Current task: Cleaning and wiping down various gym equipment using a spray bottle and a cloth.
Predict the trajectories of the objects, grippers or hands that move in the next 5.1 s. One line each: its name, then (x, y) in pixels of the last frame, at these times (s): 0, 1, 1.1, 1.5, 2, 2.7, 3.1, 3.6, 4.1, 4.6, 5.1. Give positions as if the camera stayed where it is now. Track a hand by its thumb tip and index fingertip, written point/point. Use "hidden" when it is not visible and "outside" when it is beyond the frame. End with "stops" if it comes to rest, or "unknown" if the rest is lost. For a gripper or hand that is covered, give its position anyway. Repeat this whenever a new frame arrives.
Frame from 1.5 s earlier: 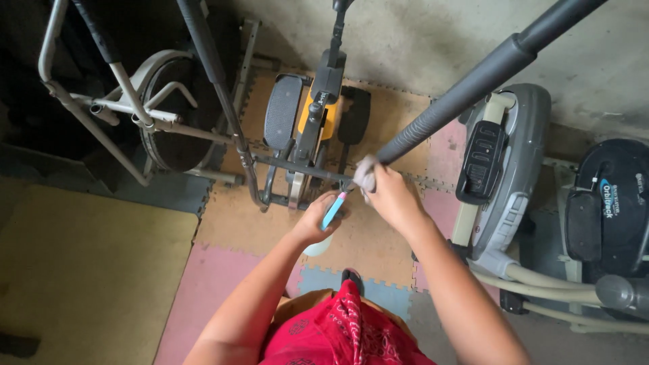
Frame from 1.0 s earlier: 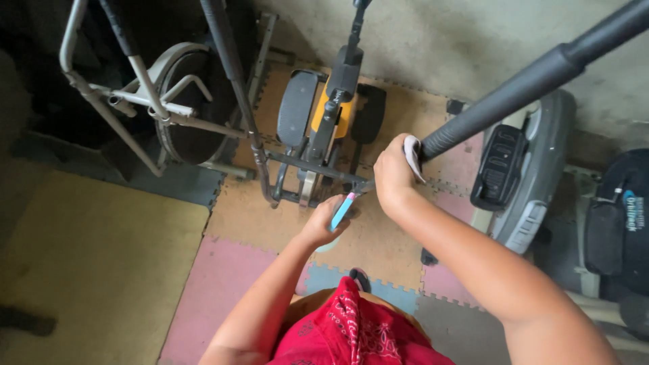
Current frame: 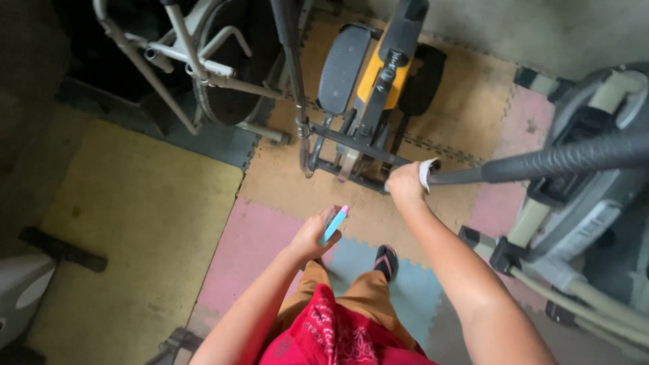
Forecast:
spray bottle with blue and pink trigger head: (327, 235) (302, 211) (300, 210) (300, 188) (306, 151) (281, 152) (257, 151) (217, 148) (227, 122) (236, 52) (245, 36)
gray and white cloth: (427, 173) (328, 192) (324, 187) (374, 145) (372, 127) (344, 132) (309, 83) outside (272, 23) outside outside
left hand: (338, 236)/(344, 211) (319, 218)/(322, 195) (316, 215)/(319, 196) (310, 192)/(315, 175) (316, 152)/(321, 136) (290, 154)/(298, 134) (264, 152)/(275, 135) (226, 150)/(232, 135) (237, 119)/(241, 100) (252, 46)/(250, 16) (267, 21)/outside
right hand: (401, 183)/(402, 179) (315, 197)/(325, 187) (310, 192)/(321, 182) (354, 146)/(369, 141) (352, 125)/(360, 106) (329, 125)/(328, 123) (326, 74)/(319, 69) outside (264, 18)/outside outside outside

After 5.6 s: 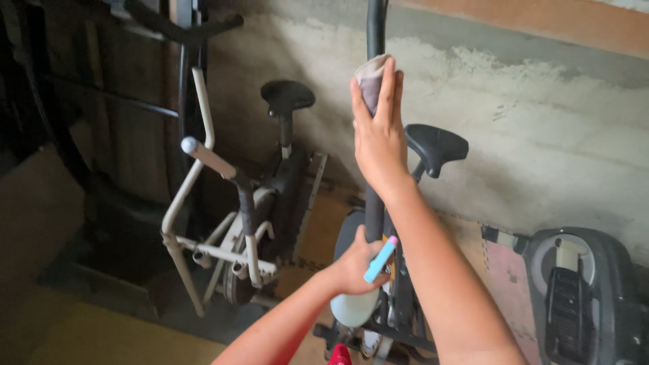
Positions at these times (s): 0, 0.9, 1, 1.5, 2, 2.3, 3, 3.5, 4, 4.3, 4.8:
spray bottle with blue and pink trigger head: (365, 285) (363, 284) (362, 286) (361, 292) (354, 307) (333, 321) (344, 326) (323, 337) outside outside outside
gray and white cloth: (372, 81) (359, 66) (361, 91) (379, 149) (365, 216) (364, 245) (360, 301) (358, 322) outside outside outside
left hand: (385, 278)/(386, 264) (382, 279)/(393, 256) (382, 280)/(393, 256) (386, 283)/(398, 258) (366, 308)/(381, 278) (346, 314)/(353, 289) (355, 327)/(363, 305) (334, 340)/(346, 321) outside/(331, 355) outside outside
right hand: (359, 124)/(353, 79) (364, 40)/(367, 42) (363, 65)/(370, 66) (360, 171)/(390, 159) (361, 218)/(382, 198) (358, 250)/(379, 234) (353, 306)/(365, 293) (350, 315)/(363, 304) outside/(343, 362) outside outside

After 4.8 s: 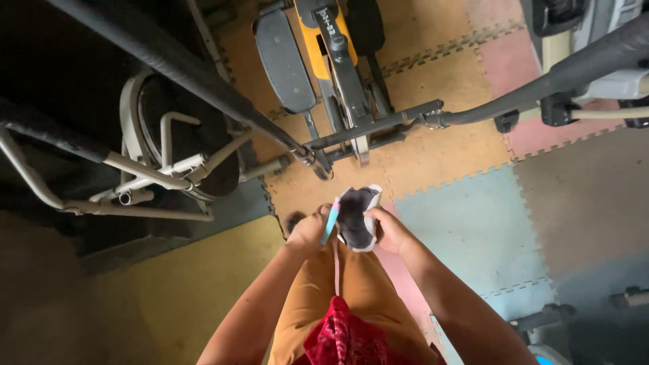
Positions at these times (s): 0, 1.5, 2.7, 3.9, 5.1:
spray bottle with blue and pink trigger head: (323, 229) (346, 149) stops
left hand: (335, 231)/(330, 207) (356, 148)/(349, 125) stops
right hand: (367, 212)/(356, 204) (367, 139)/(360, 134) (363, 139)/(354, 134) (367, 134)/(362, 132) (355, 138)/(351, 137)

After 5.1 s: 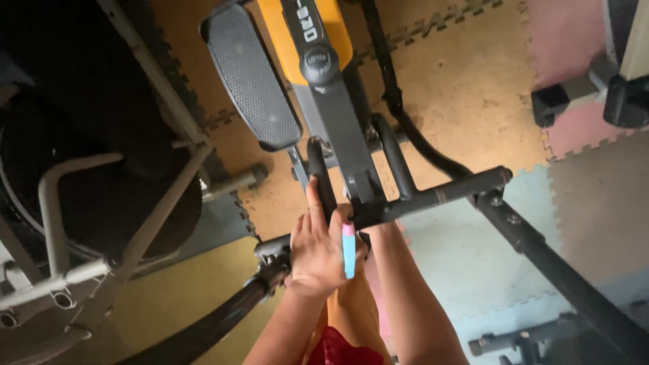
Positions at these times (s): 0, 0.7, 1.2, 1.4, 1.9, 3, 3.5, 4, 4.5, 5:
spray bottle with blue and pink trigger head: (348, 254) (350, 240) (348, 292) (331, 334) outside outside outside hidden hidden hidden
gray and white cloth: hidden hidden (434, 197) (416, 173) (426, 180) outside hidden hidden outside outside
left hand: (358, 242)/(346, 204) (360, 241)/(344, 196) (352, 271)/(346, 249) (346, 323)/(341, 300) outside/(295, 340) outside outside unknown
right hand: (357, 171)/(350, 170) (367, 203)/(365, 192) (387, 231)/(395, 190) (379, 169)/(385, 133) (380, 196)/(381, 170) outside unknown

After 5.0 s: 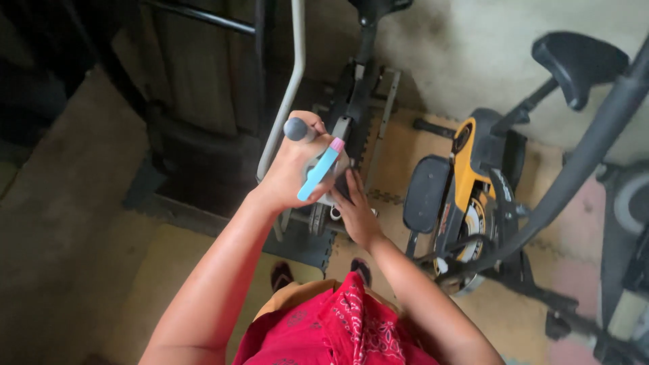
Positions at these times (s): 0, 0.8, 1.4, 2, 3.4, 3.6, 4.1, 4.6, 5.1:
spray bottle with blue and pink trigger head: (318, 176) (310, 179) (315, 172) (310, 178) (428, 192) (439, 201) (408, 220) (365, 264) (335, 240)
gray and white cloth: (344, 180) (337, 196) (361, 202) (371, 209) (438, 211) (508, 128) (424, 130) (396, 223) (362, 193)
white exercise machine handlebar with black taped section: (314, 157) (309, 158) (332, 168) (325, 168) (438, 163) (455, 165) (429, 156) (421, 164) (421, 164)
left hand: (331, 179)/(337, 156) (321, 174)/(324, 148) (326, 168)/(329, 150) (313, 171)/(312, 153) (453, 190)/(473, 170) (465, 200)/(477, 184) (432, 214)/(443, 193) (379, 263)/(388, 249) (351, 242)/(349, 207)
right hand: (338, 206)/(331, 185) (326, 213)/(321, 195) (365, 215)/(360, 202) (377, 223)/(377, 202) (451, 219)/(451, 210) (507, 167)/(493, 148) (458, 139)/(444, 131) (416, 215)/(398, 213) (333, 253)/(353, 220)

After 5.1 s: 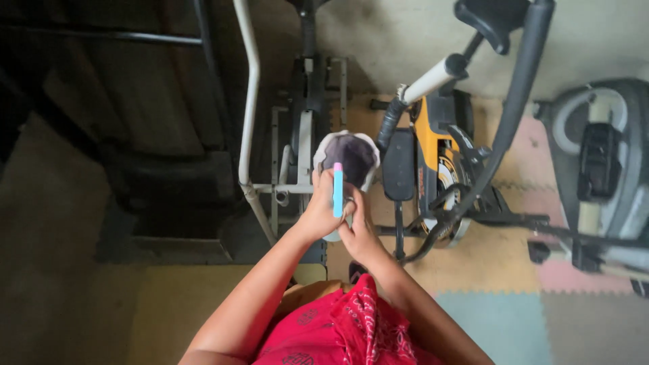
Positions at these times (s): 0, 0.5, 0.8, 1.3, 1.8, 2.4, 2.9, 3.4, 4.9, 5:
spray bottle with blue and pink trigger head: (336, 208) (350, 228) (367, 223) (457, 136) (440, 136) (472, 151) (481, 157) (494, 164) (312, 211) (296, 215)
gray and white cloth: (349, 158) (373, 174) (369, 165) (348, 158) (388, 88) (402, 164) (385, 182) (383, 183) (324, 180) (308, 181)
white exercise machine handlebar with black taped section: (391, 120) (391, 120) (391, 120) (391, 120) (392, 119) (435, 129) (431, 143) (432, 148) (414, 138) (414, 138)
left hand: (351, 205)/(341, 173) (356, 246)/(368, 185) (357, 207)/(364, 175) (343, 153)/(334, 136) (376, 105)/(382, 83) (398, 167)/(401, 142) (378, 180)/(382, 166) (383, 191)/(381, 179) (308, 250)/(305, 211) (306, 246)/(293, 206)
right hand: (337, 221)/(348, 185) (338, 228)/(364, 202) (366, 209)/(373, 192) (445, 119)/(437, 109) (430, 125)/(420, 114) (478, 139)/(471, 121) (482, 144)/(470, 129) (490, 147)/(478, 134) (306, 206)/(310, 190) (289, 208)/(293, 189)

